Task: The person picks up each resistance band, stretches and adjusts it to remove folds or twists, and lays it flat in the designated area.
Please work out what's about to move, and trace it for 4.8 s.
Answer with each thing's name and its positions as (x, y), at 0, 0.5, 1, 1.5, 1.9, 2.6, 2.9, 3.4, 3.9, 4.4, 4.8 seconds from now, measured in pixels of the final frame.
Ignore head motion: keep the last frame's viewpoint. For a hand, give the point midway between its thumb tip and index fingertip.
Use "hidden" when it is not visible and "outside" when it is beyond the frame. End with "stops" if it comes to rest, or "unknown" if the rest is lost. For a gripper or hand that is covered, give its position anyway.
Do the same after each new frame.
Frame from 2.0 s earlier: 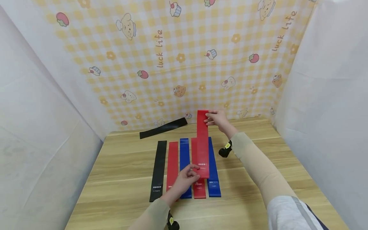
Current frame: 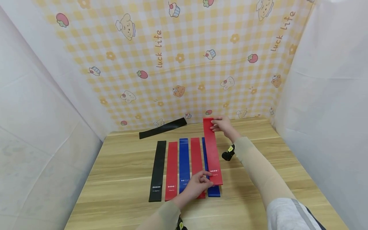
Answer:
red resistance band: (212, 150) (214, 152) (218, 154) (221, 155) (223, 157) (223, 159) (224, 161) (224, 162) stops
left hand: (211, 180) (214, 182) (218, 183) (221, 185) (224, 187) (225, 190) (226, 191) (226, 192) stops
right hand: (211, 120) (213, 122) (218, 125) (220, 127) (221, 128) (222, 131) (222, 133) (221, 134) (221, 136) stops

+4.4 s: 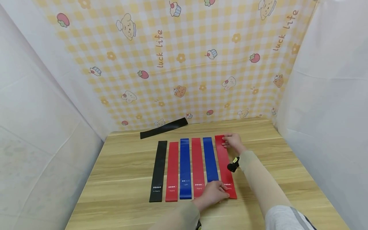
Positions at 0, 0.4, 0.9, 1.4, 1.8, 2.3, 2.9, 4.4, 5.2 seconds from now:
left hand: (227, 196) (228, 196) (228, 195) (228, 196) (228, 196) (227, 197) (218, 185) (144, 144) (144, 140)
right hand: (222, 137) (222, 138) (221, 140) (221, 140) (221, 139) (221, 139) (219, 137) (180, 143) (182, 142)

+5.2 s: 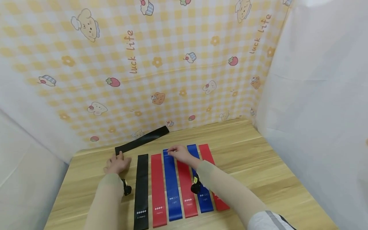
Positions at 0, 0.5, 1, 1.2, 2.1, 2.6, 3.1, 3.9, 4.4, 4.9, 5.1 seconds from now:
black resistance band: (143, 141) (147, 139) (151, 137) (154, 136) (158, 140) (164, 142) (165, 144) (162, 147) (164, 149) (166, 152) (167, 153)
right hand: (165, 153) (165, 151) (155, 147) (154, 143) (157, 135) (161, 136) (161, 140) (159, 140) (159, 140) stops

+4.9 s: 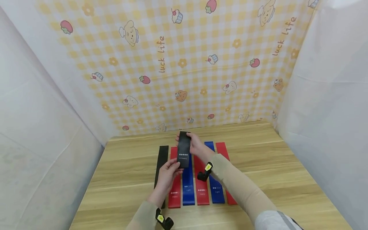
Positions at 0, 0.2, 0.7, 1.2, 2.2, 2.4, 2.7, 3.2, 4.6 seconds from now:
black resistance band: (185, 142) (186, 144) (187, 148) (189, 152) (195, 158) (196, 160) (197, 160) (197, 160) (201, 162)
left hand: (177, 161) (178, 162) (180, 167) (183, 172) (192, 184) (193, 186) (195, 188) stops
right hand: (180, 134) (182, 134) (183, 134) (187, 133) (192, 131) (193, 131) (194, 131) (193, 135) (202, 132)

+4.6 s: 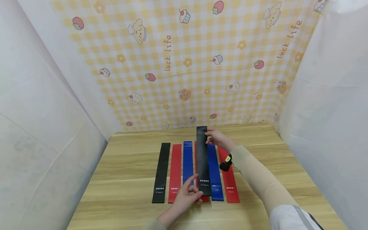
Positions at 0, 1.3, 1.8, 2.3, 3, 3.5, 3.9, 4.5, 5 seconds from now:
black resistance band: (202, 160) (213, 160) (217, 160) (221, 160) (228, 161) (232, 162) (235, 162) (238, 164) (240, 164)
left hand: (198, 184) (211, 184) (216, 183) (220, 182) (228, 183) (232, 185) (236, 186) (240, 187) (242, 187)
right hand: (205, 131) (213, 131) (218, 131) (222, 133) (229, 133) (233, 135) (236, 134) (237, 136) (240, 136)

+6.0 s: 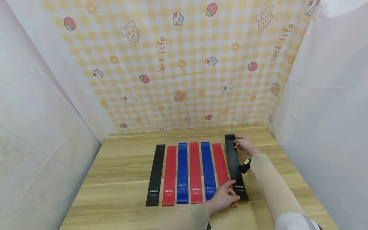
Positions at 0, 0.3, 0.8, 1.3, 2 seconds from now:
left hand: (237, 190) (238, 191) (239, 195) (240, 197) (241, 197)

